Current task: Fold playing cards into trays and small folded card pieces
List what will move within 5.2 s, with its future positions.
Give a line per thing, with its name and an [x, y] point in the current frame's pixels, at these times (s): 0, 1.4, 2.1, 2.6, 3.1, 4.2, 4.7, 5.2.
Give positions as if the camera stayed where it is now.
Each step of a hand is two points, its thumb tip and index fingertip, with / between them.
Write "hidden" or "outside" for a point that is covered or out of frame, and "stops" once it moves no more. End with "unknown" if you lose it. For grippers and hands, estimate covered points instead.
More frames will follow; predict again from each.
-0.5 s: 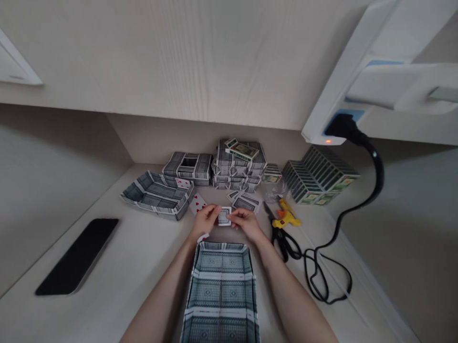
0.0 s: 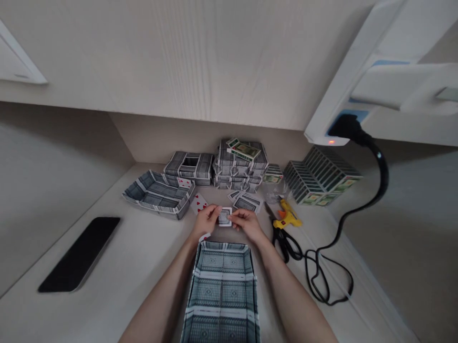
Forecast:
left hand: [221, 208]/[220, 216] [228, 216]/[224, 215] [231, 220]/[228, 223] [221, 206]/[221, 200] [221, 208]/[217, 201] [225, 215]/[226, 213] [228, 213]/[225, 215] [226, 215]/[226, 225]
right hand: [228, 217]/[231, 220] [232, 211]/[231, 212] [231, 212]/[231, 212] [233, 213]/[233, 210] [235, 215]/[238, 209] [229, 214]/[225, 213] [230, 213]/[228, 214] [232, 212]/[229, 214]

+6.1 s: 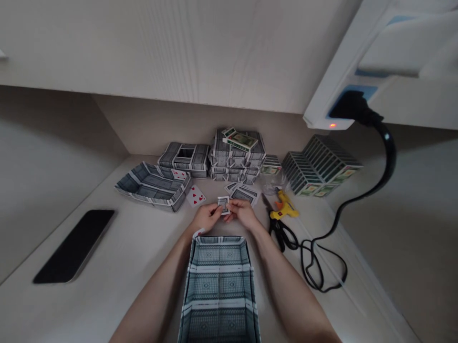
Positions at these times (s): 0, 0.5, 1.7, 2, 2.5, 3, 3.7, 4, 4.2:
left hand: [223, 209]/[219, 218] [224, 209]/[221, 217] [224, 207]/[220, 220] [222, 205]/[221, 215] [221, 204]/[218, 214] [219, 204]/[214, 215] [214, 198]/[214, 208] [218, 201]/[217, 212] [217, 200]/[215, 214]

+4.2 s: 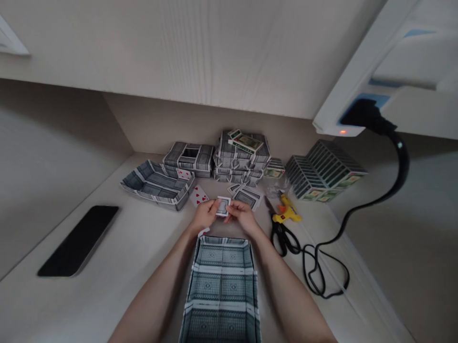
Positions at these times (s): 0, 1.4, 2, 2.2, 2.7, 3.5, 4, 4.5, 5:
gray-backed red-suit playing card: [245, 198] [243, 195] [232, 204] [229, 204] [227, 201] [226, 197] [229, 197] [228, 204] [229, 206]
left hand: [221, 200]/[218, 214] [220, 203]/[219, 198] [235, 224]/[227, 190] [234, 219]/[230, 191] [232, 216]/[223, 188] [228, 213]/[225, 189] [229, 210]/[224, 194] [225, 206]/[222, 201] [227, 208]/[225, 206]
right hand: [226, 207]/[225, 210] [248, 195]/[249, 191] [238, 197]/[233, 194] [234, 199]/[230, 197] unknown

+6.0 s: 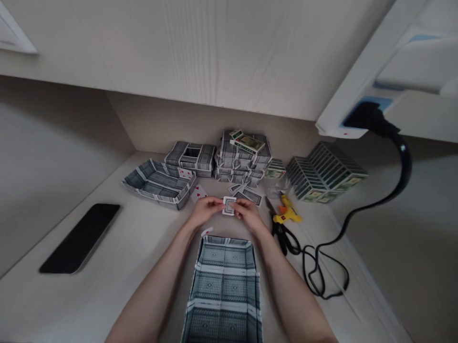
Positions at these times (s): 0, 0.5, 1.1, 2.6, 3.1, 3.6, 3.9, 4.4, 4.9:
left hand: [226, 207]/[225, 204] [226, 208]/[225, 204] [226, 208]/[225, 205] [226, 210]/[224, 207] [223, 207]/[221, 204] [223, 206]/[221, 204] [224, 207]/[222, 204] [224, 205]/[221, 207] [221, 199]/[218, 212]

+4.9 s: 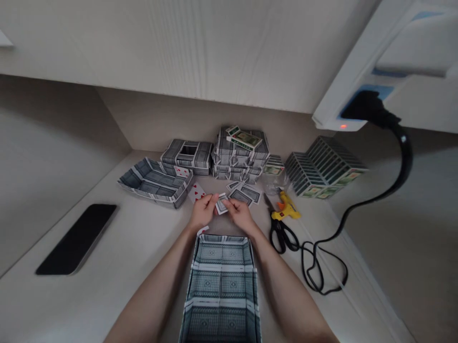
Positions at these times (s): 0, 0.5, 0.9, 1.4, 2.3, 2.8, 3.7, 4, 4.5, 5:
gray-backed hearts playing card: [242, 197] [242, 197] [242, 197] [242, 197] [242, 197] [242, 197] [236, 196] [238, 198] [239, 194] [232, 194]
left hand: [218, 196]/[216, 210] [219, 195]/[220, 208] [225, 202]/[222, 211] [224, 202]/[220, 212] [224, 203]/[220, 212] [224, 199]/[221, 211] [211, 194]/[212, 203] [212, 194]/[213, 194] [217, 197]/[218, 200] [230, 213]/[226, 191]
right hand: [225, 202]/[229, 213] [228, 200]/[228, 211] [229, 200]/[229, 205] [227, 201]/[227, 206] [227, 202]/[228, 208] [228, 201]/[228, 207] [232, 199]/[243, 188] [234, 199]/[243, 191] [238, 199]/[247, 186] [241, 193]/[239, 189]

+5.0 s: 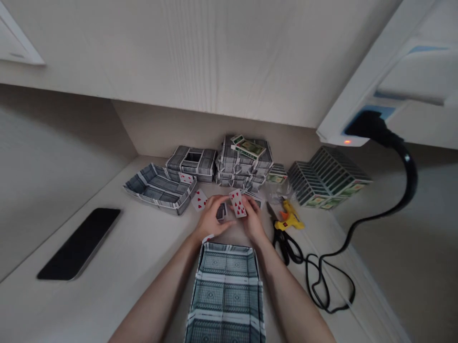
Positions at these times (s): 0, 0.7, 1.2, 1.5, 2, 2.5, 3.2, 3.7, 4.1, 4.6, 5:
gray-backed hearts playing card: [238, 203] [231, 207] [229, 206] [228, 204] [227, 205] [224, 208] [229, 206] [227, 199] [229, 205] stops
left hand: [233, 221]/[230, 198] [235, 225]/[227, 193] [233, 222]/[225, 192] [231, 220]/[222, 192] [232, 222]/[224, 193] [230, 218]/[226, 198] [231, 222]/[228, 196] [227, 212]/[221, 195] [227, 213]/[226, 202] [229, 212]/[225, 204] [226, 209]/[223, 204]
right hand: [244, 201]/[243, 197] [238, 202]/[233, 200] [239, 202]/[234, 198] [236, 209]/[233, 196] [236, 208]/[232, 198] [234, 208]/[231, 200] [230, 209]/[227, 205] [233, 208]/[231, 198] [229, 208]/[232, 206] [230, 207]/[230, 207] [229, 208]/[228, 206]

